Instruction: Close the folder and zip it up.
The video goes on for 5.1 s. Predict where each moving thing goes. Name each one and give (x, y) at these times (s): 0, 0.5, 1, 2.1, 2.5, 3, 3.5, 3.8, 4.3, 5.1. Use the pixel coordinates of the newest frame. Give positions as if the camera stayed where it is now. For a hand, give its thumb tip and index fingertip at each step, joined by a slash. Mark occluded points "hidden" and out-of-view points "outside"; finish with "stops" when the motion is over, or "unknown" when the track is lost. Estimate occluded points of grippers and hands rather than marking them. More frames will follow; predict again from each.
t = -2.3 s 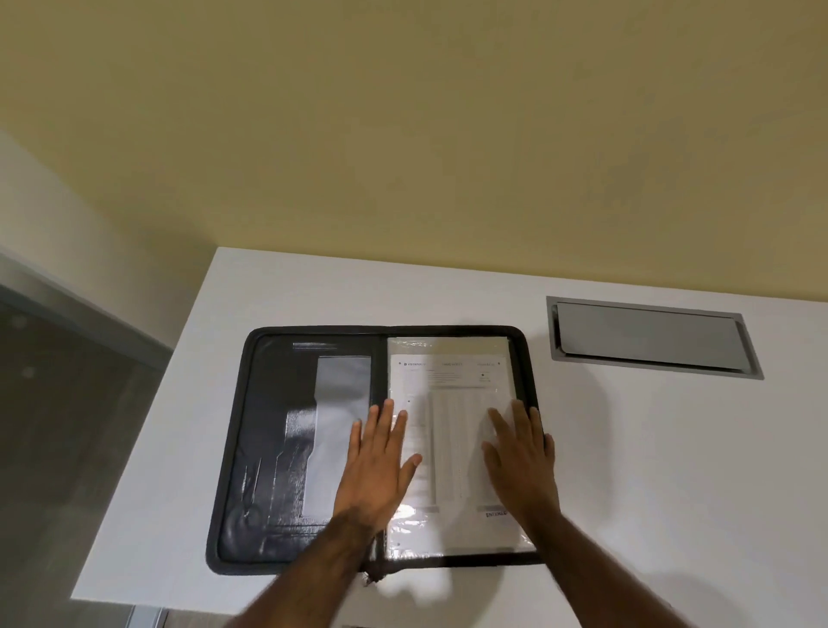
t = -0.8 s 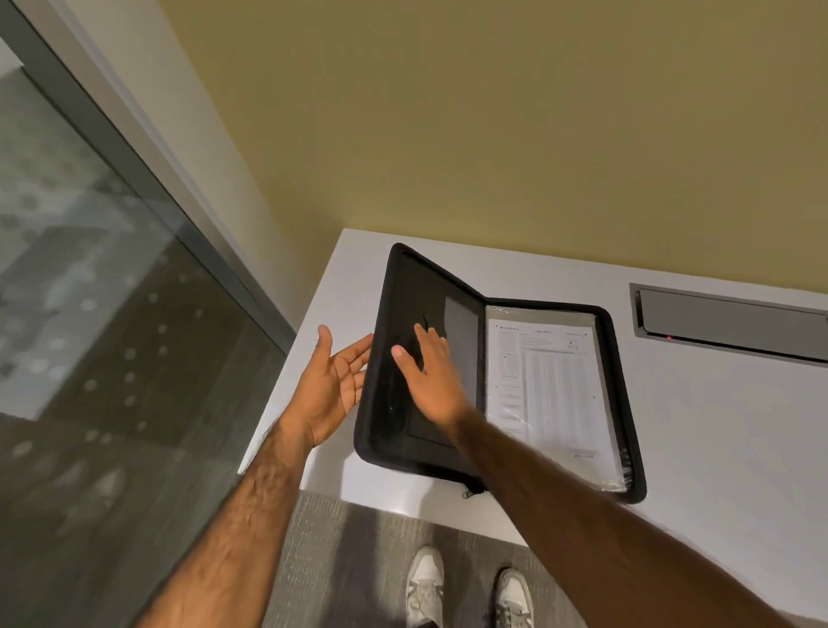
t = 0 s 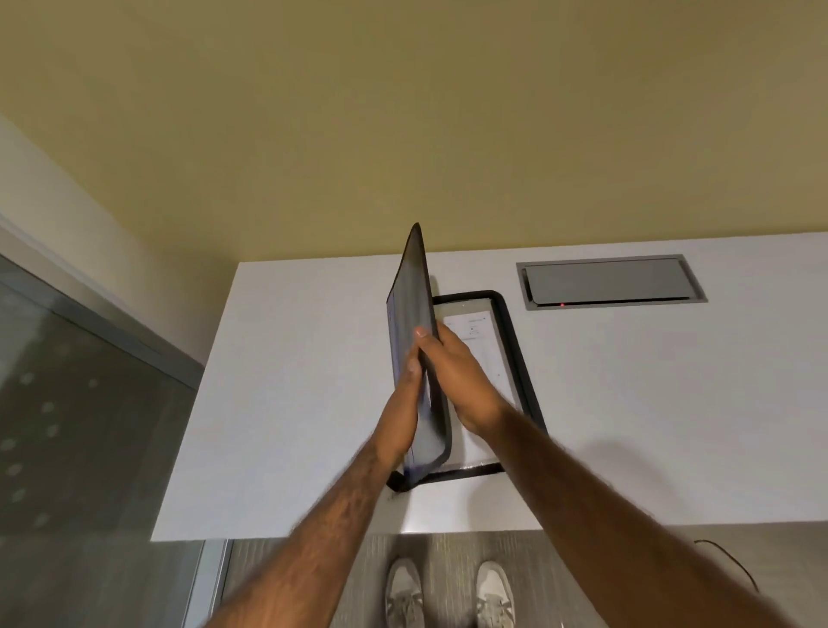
black zip portfolio folder with blue stripe: (453, 375) (471, 366) (470, 379) (467, 380) stops
left hand: (419, 359)/(421, 350) (465, 424)/(440, 387) (461, 455)/(436, 404) (403, 493)/(407, 486) (402, 497)/(411, 498) (397, 494)/(400, 501) (395, 490)/(396, 498) (396, 488)/(396, 496) (384, 485)/(385, 492) (471, 466)/(469, 438)
right hand: (418, 333)/(415, 320) (514, 361)/(506, 355) (525, 388)/(520, 383) (451, 475)/(454, 473) (408, 501)/(413, 496) (413, 491)/(418, 497) (438, 483)/(445, 482) (476, 481)/(480, 486) (539, 471)/(539, 483) (551, 457)/(551, 470)

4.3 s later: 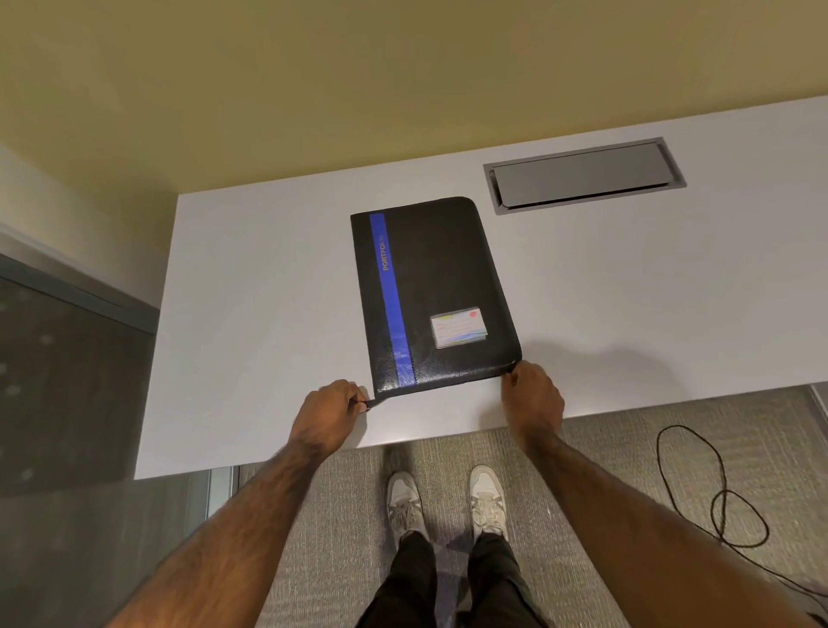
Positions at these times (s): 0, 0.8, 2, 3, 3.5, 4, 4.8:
left hand: (358, 402)/(360, 409) (442, 374)/(439, 348) (477, 373)/(485, 367) (500, 267)/(494, 248) (492, 257)/(495, 236) (477, 205)/(479, 193) (478, 194)/(468, 186)
right hand: (512, 372)/(513, 384) (523, 358)/(525, 370) (505, 283)/(504, 275) (494, 302)/(506, 301) (495, 296)/(503, 298) (491, 304)/(501, 309) (487, 200)/(473, 206)

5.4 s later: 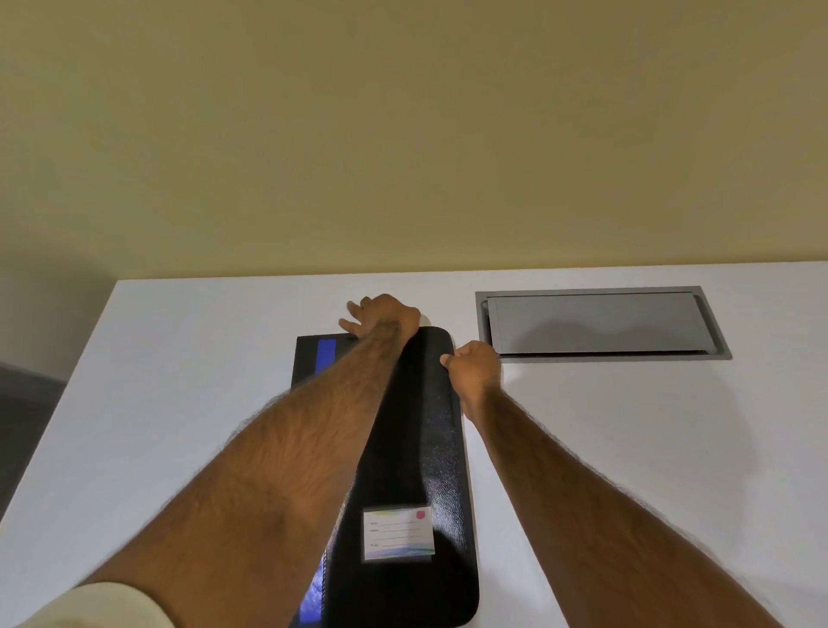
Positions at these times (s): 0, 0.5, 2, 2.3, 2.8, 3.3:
black zip portfolio folder with blue stripe: (379, 466) (378, 469) (372, 447) (379, 399) (391, 383) (394, 382)
left hand: (400, 318)/(380, 313) (317, 330)/(300, 331) (298, 442)/(299, 417) (307, 396)/(308, 374) (323, 380)/(321, 364) (329, 381)/(330, 367)
right hand: (446, 355)/(451, 362) (447, 356)/(451, 371) (448, 442)/(450, 418) (450, 398)/(456, 377) (456, 374)/(460, 360) (455, 374)/(461, 362)

